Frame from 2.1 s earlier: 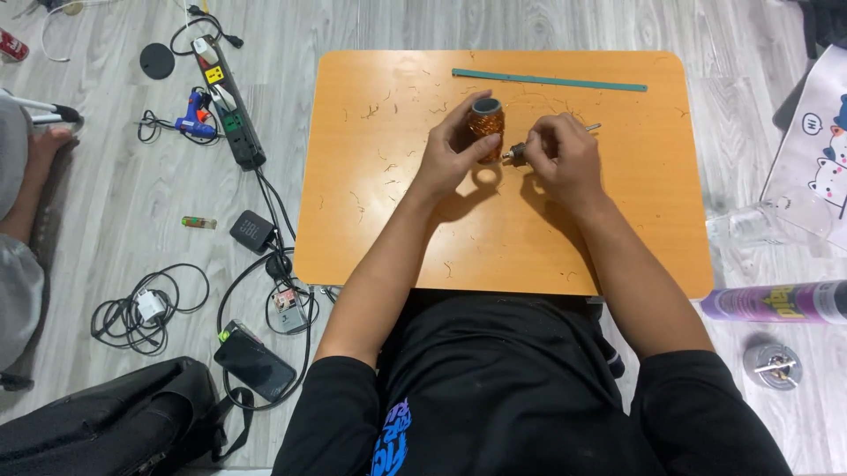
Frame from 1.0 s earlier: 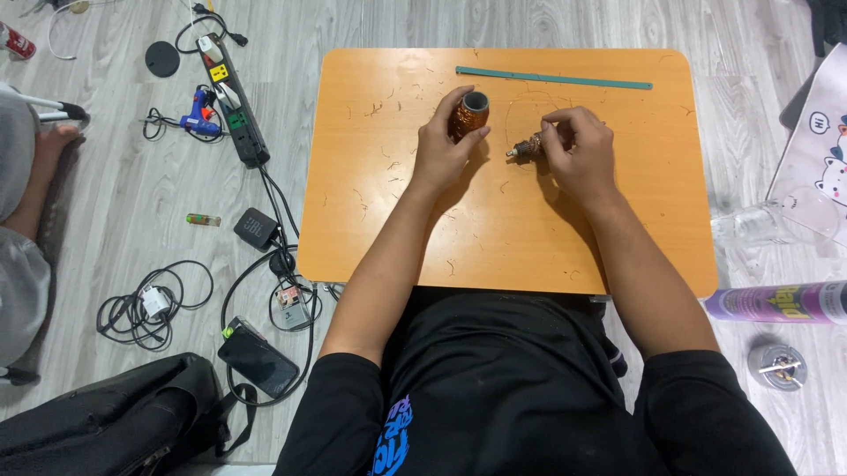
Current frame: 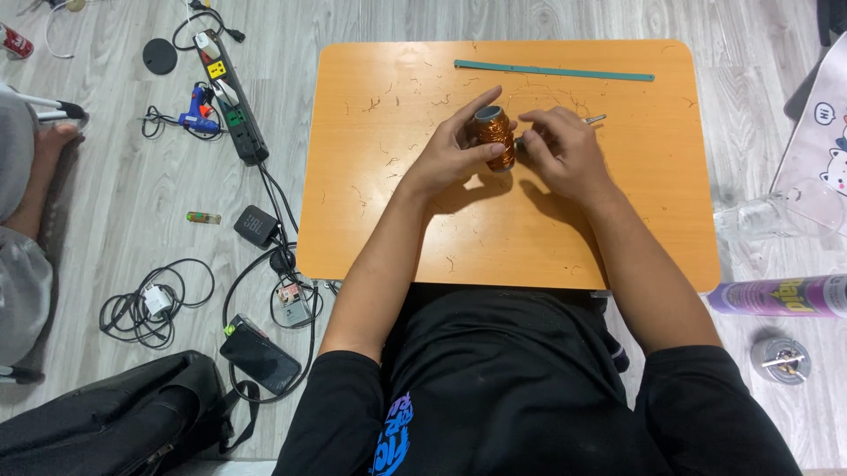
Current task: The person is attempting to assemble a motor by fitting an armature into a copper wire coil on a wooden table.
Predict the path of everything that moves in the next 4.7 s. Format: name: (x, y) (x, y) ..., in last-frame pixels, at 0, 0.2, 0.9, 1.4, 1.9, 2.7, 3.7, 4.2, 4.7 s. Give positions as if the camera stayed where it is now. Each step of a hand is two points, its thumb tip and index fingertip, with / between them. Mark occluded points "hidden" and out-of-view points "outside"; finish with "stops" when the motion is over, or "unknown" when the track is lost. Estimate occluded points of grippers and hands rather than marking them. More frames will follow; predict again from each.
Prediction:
copper wire coil on grey tube: (495, 138) (496, 141) (496, 156) (484, 132) (498, 140) (504, 172) (501, 179) (505, 157) (495, 137)
left hand: (507, 160)/(500, 92) (506, 157)/(503, 99) (510, 168)/(491, 104) (496, 138)/(480, 116) (509, 159)/(510, 122) (505, 187)/(510, 138) (501, 191)/(520, 155) (510, 173)/(522, 130) (500, 160)/(507, 87)
right hand: (527, 128)/(522, 118) (522, 129)/(521, 127) (600, 96)/(595, 97) (656, 90)/(648, 89) (547, 122)/(541, 88) (524, 133)/(517, 137) (631, 81)/(622, 85) (543, 116)/(551, 75) (501, 145)/(500, 144)

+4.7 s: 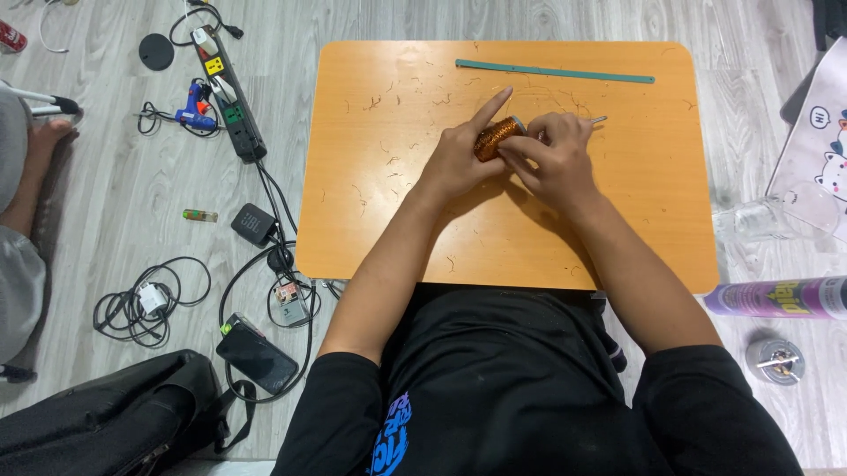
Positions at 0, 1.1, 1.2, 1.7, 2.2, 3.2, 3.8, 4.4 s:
copper wire coil on grey tube: (498, 139) (498, 138) (503, 141) (499, 136) (479, 120) (446, 98) (461, 105) (481, 119)
left hand: (502, 162)/(510, 89) (509, 156)/(513, 112) (508, 162)/(515, 117) (506, 156)/(510, 109) (486, 136)/(479, 95) (473, 107)/(437, 78) (458, 93)/(468, 89) (485, 114)/(477, 105)
right hand: (504, 147)/(503, 146) (517, 133)/(520, 133) (529, 125)/(533, 126) (572, 111)/(576, 109) (629, 101)/(637, 89) (710, 110)/(702, 96) (670, 92)/(666, 85) (517, 145)/(524, 128)

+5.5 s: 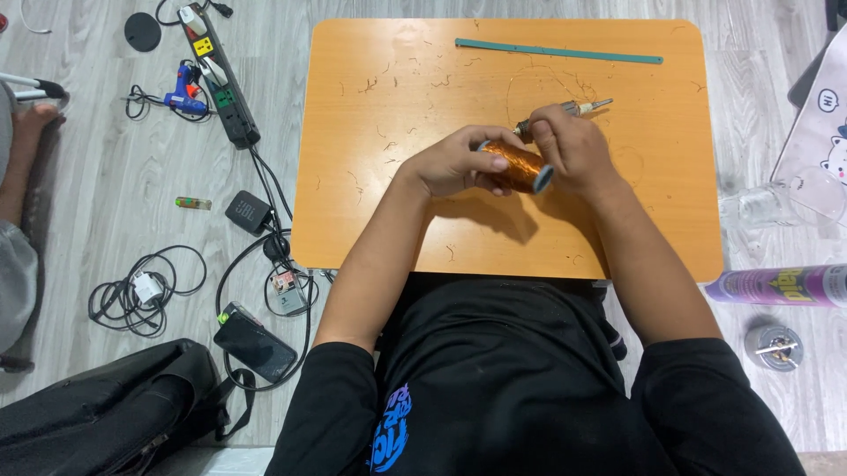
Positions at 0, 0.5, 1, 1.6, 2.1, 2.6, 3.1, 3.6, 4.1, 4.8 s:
copper wire coil on grey tube: (516, 168) (492, 91) (460, 70) (477, 88) (485, 103) (498, 144) (489, 134) (448, 87) (485, 120) (491, 130)
left hand: (505, 166)/(524, 153) (465, 101)/(494, 83) (449, 80)/(464, 73) (489, 104)/(467, 71) (490, 111)/(488, 83) (511, 141)/(504, 136) (510, 147)/(487, 131) (455, 76)/(444, 82) (480, 88)/(493, 102) (508, 124)/(483, 125)
right hand: (539, 123)/(528, 124) (534, 121)/(530, 123) (525, 125)/(520, 118) (530, 125)/(519, 110) (522, 131)/(519, 128) (530, 119)/(535, 126) (532, 113)/(541, 121) (552, 110)/(552, 118) (520, 116)/(523, 128) (522, 120)/(530, 131)

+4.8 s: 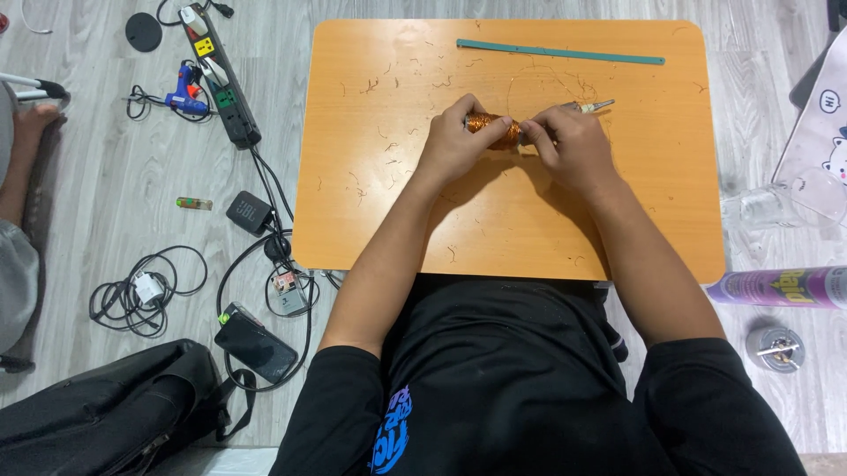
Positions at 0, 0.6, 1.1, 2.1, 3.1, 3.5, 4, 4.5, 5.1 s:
copper wire coil on grey tube: (494, 131) (482, 103) (499, 141) (503, 133) (488, 103) (480, 97) (481, 97) (490, 99) (481, 91)
left hand: (511, 124)/(486, 125) (483, 85)/(473, 107) (517, 129)/(500, 134) (510, 116)/(499, 129) (491, 81)/(488, 99) (480, 78)/(479, 92) (482, 85)/(479, 95) (487, 85)/(489, 87) (485, 88)/(476, 78)
right hand: (525, 120)/(532, 132) (521, 126)/(513, 130) (529, 119)/(526, 130) (527, 118)/(520, 129) (525, 117)/(519, 132) (532, 116)/(527, 130) (591, 88)/(588, 65) (525, 119)/(523, 99) (512, 135)/(513, 137)

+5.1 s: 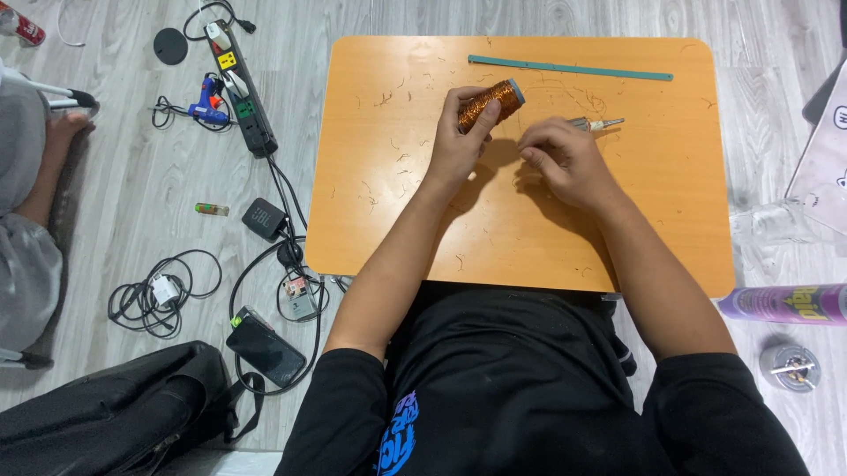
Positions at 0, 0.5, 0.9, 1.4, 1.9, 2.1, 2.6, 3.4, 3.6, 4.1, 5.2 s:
copper wire coil on grey tube: (490, 106) (475, 102) (522, 173) (486, 112) (481, 100) (461, 93) (470, 105) (490, 120) (492, 130) (471, 105) (483, 110)
left hand: (494, 103)/(485, 93) (453, 84)/(488, 103) (535, 162)/(523, 167) (497, 103)/(479, 102) (461, 87)/(481, 98) (446, 82)/(457, 96) (450, 87)/(479, 95) (499, 113)/(494, 109) (489, 116)/(493, 119) (452, 87)/(469, 99) (492, 99)/(481, 96)
right hand: (520, 148)/(520, 150) (545, 125)/(546, 131) (542, 133)/(546, 138) (532, 133)/(526, 141) (537, 133)/(530, 155) (545, 139)/(536, 150) (536, 141)/(528, 134) (627, 106)/(605, 111) (649, 87)/(637, 86) (597, 127)/(640, 48) (524, 138)/(514, 143)

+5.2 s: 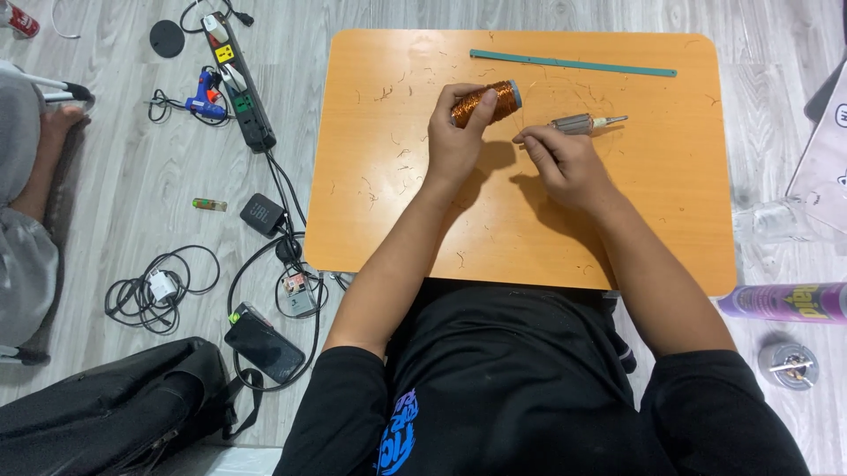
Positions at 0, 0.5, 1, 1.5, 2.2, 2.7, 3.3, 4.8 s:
copper wire coil on grey tube: (486, 104) (517, 148) (478, 102) (470, 102) (512, 156) (473, 103) (515, 161) (506, 121)
left hand: (495, 93)/(484, 90) (535, 138)/(519, 141) (477, 86)/(475, 97) (466, 84)/(463, 101) (544, 145)/(519, 153) (465, 79)/(463, 100) (529, 136)/(512, 149) (500, 100)/(505, 102)
right hand: (527, 133)/(517, 138) (552, 125)/(551, 146) (532, 142)/(535, 165) (549, 140)/(551, 163) (543, 118)/(541, 129) (543, 146)/(541, 160) (533, 137)/(532, 149) (547, 125)/(554, 87)

